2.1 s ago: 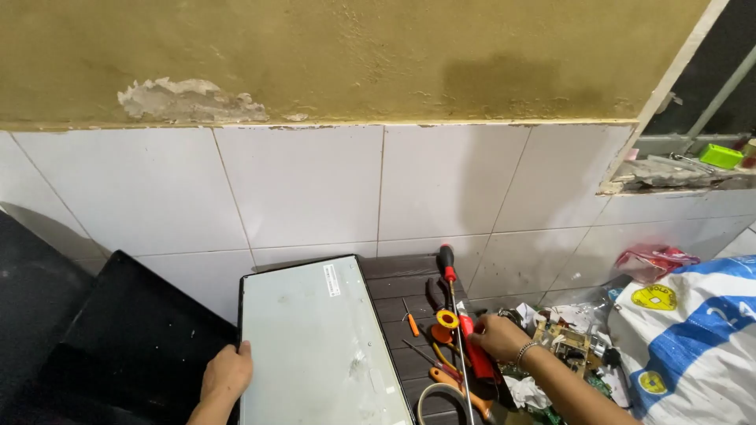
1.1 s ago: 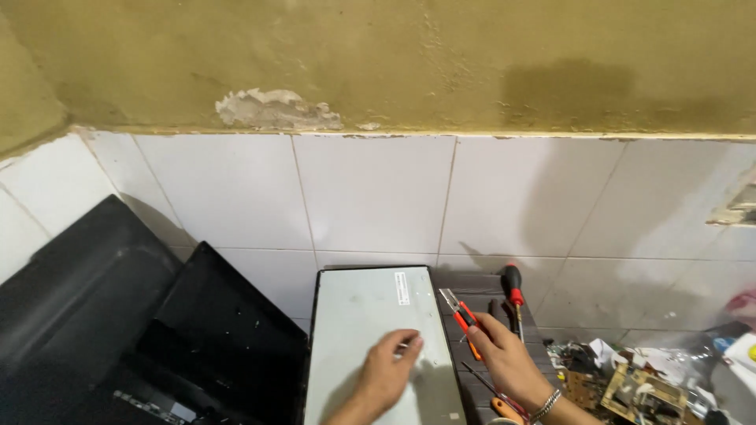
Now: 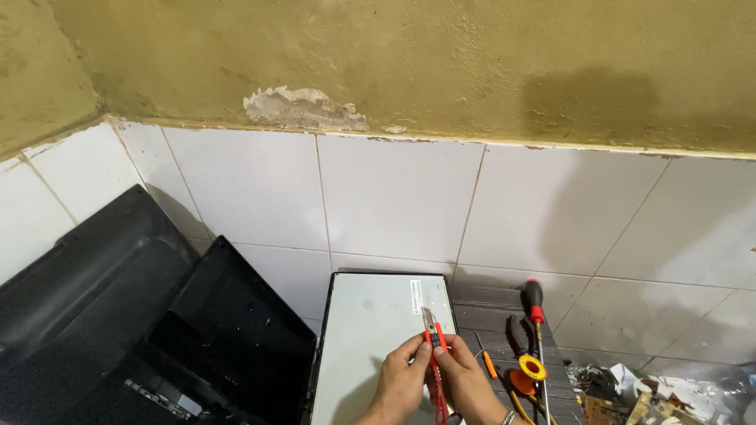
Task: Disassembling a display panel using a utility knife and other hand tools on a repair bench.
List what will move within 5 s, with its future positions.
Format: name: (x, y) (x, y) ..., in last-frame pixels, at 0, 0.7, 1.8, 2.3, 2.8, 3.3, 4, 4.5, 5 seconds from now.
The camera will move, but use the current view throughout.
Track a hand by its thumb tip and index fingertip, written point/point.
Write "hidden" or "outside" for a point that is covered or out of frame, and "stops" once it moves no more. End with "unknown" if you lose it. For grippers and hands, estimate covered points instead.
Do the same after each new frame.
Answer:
red utility knife: (437, 361) (467, 340) (445, 320) (451, 307) (453, 308) (458, 318) stops
left hand: (427, 345)/(440, 347) (416, 392)/(400, 352) (400, 376)/(398, 355) (409, 380)/(398, 359) (398, 377)/(397, 356) (399, 379)/(397, 355) (402, 388)/(397, 356) (400, 384)/(397, 357) (404, 355)/(392, 331)
right hand: (435, 346)/(429, 344) (463, 322)/(455, 327) (428, 310)/(429, 302) (425, 294)/(428, 292) (434, 299)/(430, 294) (435, 309)/(433, 305) (442, 314)/(440, 310) (433, 308)/(428, 306) (441, 314)/(445, 314)

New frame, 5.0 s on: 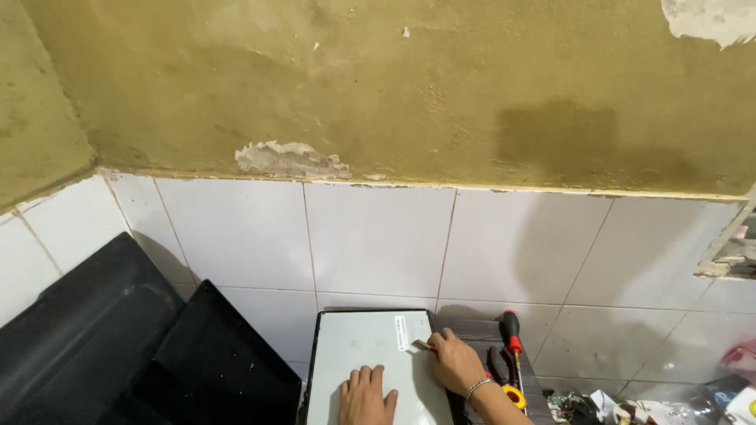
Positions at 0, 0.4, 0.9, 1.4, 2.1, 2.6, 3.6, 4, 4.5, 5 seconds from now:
red utility knife: (444, 355) (466, 350) (461, 336) (462, 336) (458, 337) (463, 339) (459, 326) (454, 291) (526, 366) (594, 418)
white barcode sticker: (402, 333) (402, 333) (402, 333) (402, 333) (403, 329) (404, 333) (405, 315) (411, 272) (468, 359) outside
left hand: (396, 393)/(383, 369) (399, 388)/(384, 362) (397, 382)/(382, 356) (398, 380)/(383, 354) (397, 384)/(381, 358) (399, 385)/(384, 360) (395, 386)/(382, 363) (395, 389)/(382, 361) (440, 348)/(441, 340) (521, 381)/(521, 378)
right hand: (430, 349)/(433, 349) (439, 363)/(435, 355) (421, 350)/(427, 342) (419, 346)/(405, 337) (420, 324)/(410, 317) (420, 353)/(408, 337) (417, 309)/(411, 302) (425, 283)/(415, 275) (475, 368)/(465, 333) (548, 369)/(555, 379)

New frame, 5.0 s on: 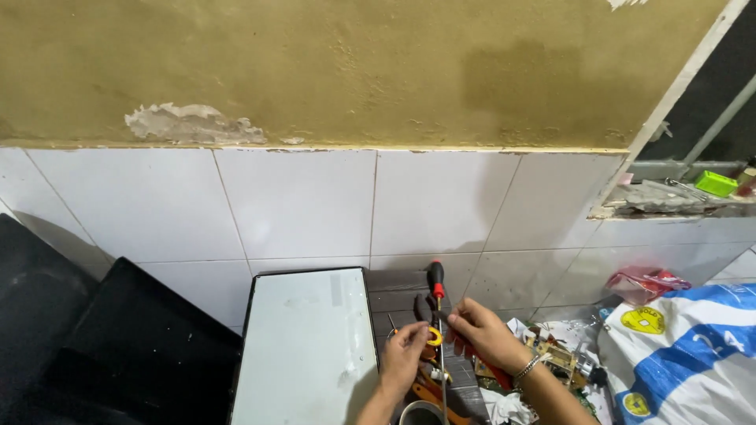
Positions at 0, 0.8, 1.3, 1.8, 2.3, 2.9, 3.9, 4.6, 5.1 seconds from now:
red utility knife: (482, 354) (461, 350) (454, 349) (342, 307) (340, 304) (339, 302) (343, 299) (343, 307) (338, 310)
left hand: (428, 329)/(431, 326) (398, 357)/(399, 370) (323, 355)/(292, 331) (331, 359)/(295, 333) stops
right hand: (449, 318)/(454, 325) (438, 317)/(438, 330) (436, 315)/(435, 320) (312, 300)/(315, 302) (302, 310)/(302, 307) (311, 314)/(299, 308) (308, 312)/(295, 303) (306, 317)/(297, 304) (303, 319)/(292, 300)

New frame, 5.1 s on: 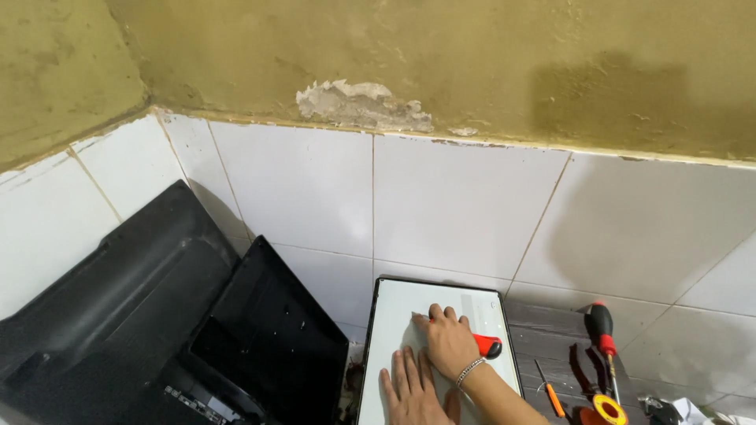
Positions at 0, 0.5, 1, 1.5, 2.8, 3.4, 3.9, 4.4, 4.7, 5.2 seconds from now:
red utility knife: (470, 341) (470, 338) (472, 347) (445, 340) (435, 332) (433, 327) (433, 324) (443, 339) (433, 331) (437, 337)
left hand: (455, 393)/(420, 351) (455, 384)/(420, 353) (455, 390)/(419, 352) (455, 391)/(420, 349) (460, 391)/(421, 354) (460, 382)/(423, 349) (434, 358)/(426, 357) (460, 382)/(423, 351) stops
right hand: (428, 342)/(417, 317) (428, 335)/(414, 317) (427, 343)/(414, 319) (431, 335)/(422, 338) (427, 331)/(417, 335) (422, 325)/(419, 330) (429, 326)/(422, 334) (441, 342)/(428, 326) (430, 331)/(424, 333) (438, 337)/(433, 345)

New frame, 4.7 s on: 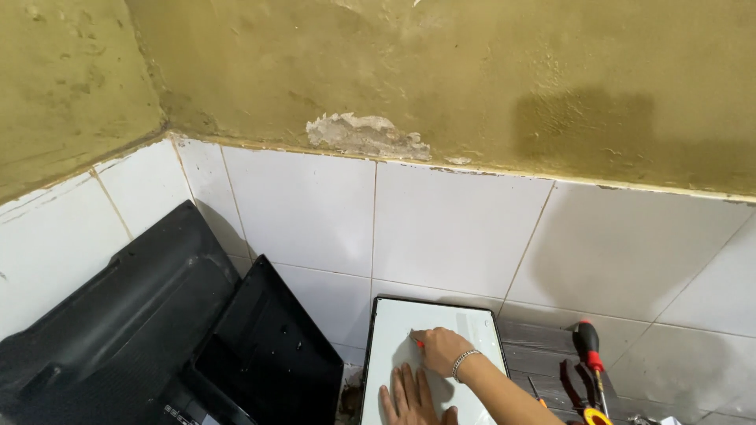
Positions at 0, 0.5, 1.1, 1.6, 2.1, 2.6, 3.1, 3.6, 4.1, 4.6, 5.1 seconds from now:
right hand: (427, 347)/(420, 350) (434, 353)/(430, 361) (429, 347)/(412, 337) (433, 347)/(422, 349) (425, 343)/(415, 342) (426, 345)/(414, 350) (434, 345)/(421, 346) (430, 344)/(416, 341) (433, 340)/(412, 337) (427, 345)/(422, 353) (424, 341)/(412, 339)

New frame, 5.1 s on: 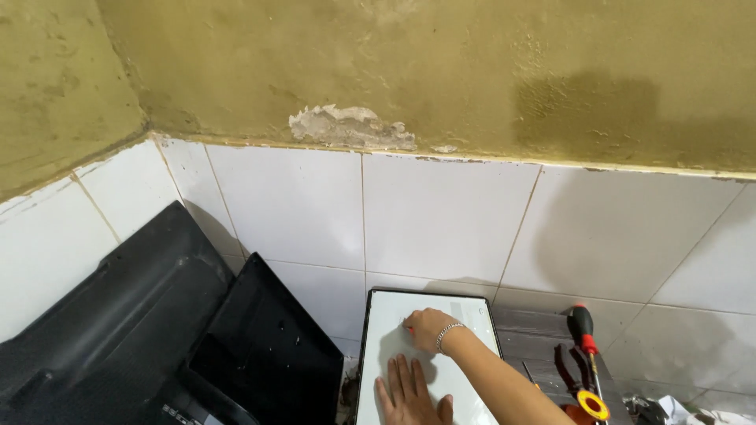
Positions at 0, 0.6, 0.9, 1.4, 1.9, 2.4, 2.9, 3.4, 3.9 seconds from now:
red utility knife: (413, 329) (428, 345) (501, 383) (554, 363) (564, 392) (582, 404) (526, 404) (500, 350) (492, 338)
left hand: (450, 392)/(412, 359) (449, 396)/(417, 358) (446, 397)/(420, 359) (370, 319)/(343, 314) (384, 377)/(343, 346) (390, 380)/(367, 372) (395, 380)/(360, 359) (391, 384)/(355, 360) (393, 381)/(367, 355)
right hand: (417, 331)/(405, 330) (427, 350)/(411, 328) (498, 388)/(477, 355) (546, 371)/(535, 348) (556, 395)/(539, 373) (574, 410)/(570, 399) (501, 405)/(492, 391) (481, 348)/(465, 336) (469, 339)/(463, 335)

